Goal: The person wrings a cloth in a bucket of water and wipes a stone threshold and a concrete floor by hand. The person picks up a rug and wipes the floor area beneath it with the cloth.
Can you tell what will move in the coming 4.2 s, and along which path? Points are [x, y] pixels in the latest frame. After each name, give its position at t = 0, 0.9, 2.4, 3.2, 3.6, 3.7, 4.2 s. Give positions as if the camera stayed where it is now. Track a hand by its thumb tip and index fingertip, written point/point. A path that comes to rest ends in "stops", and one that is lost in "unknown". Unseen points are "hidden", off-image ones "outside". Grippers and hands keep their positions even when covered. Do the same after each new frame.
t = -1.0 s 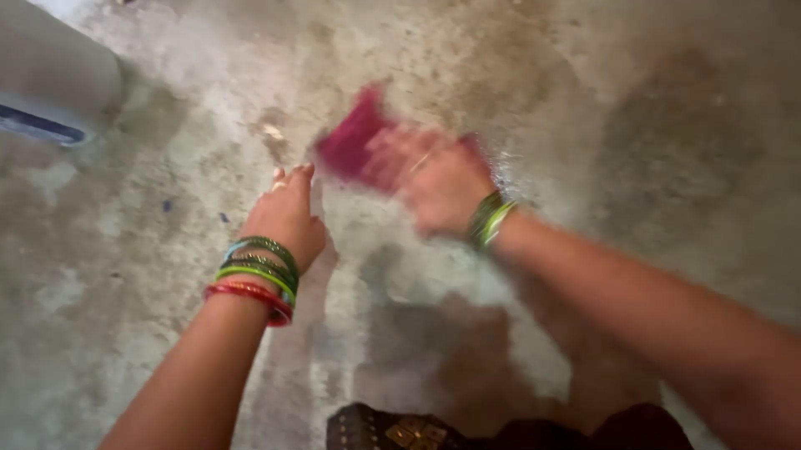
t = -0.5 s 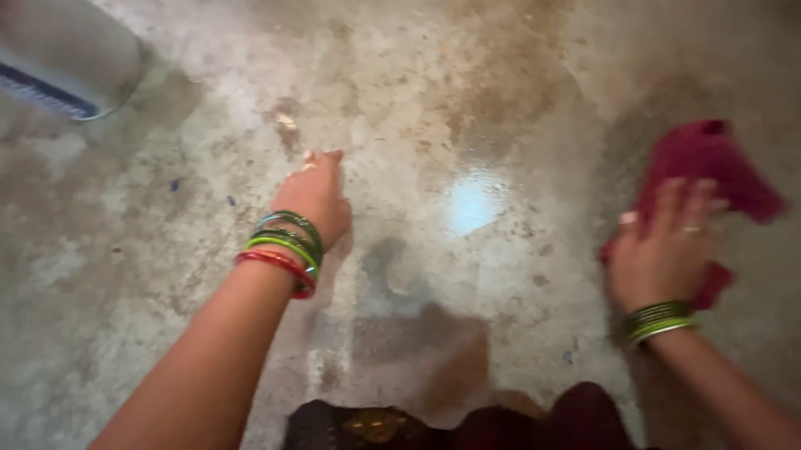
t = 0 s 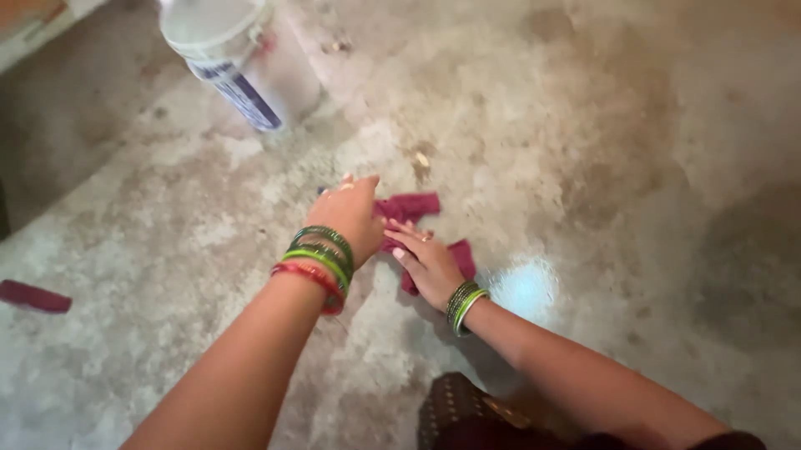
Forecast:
maroon cloth: [419, 231] outside [453, 291] [639, 379] [736, 425] outside outside
white plastic bucket with blue label: [240, 60] [240, 60] [447, 264] outside stops
left hand: [378, 222]/[373, 180] outside [433, 292]/[433, 265] [694, 429]/[687, 377] outside/[784, 373] outside/[789, 369] [771, 423]/[788, 374]
right hand: [399, 251]/[388, 232] outside [423, 354]/[457, 326] outside/[700, 438] outside/[765, 422] outside outside

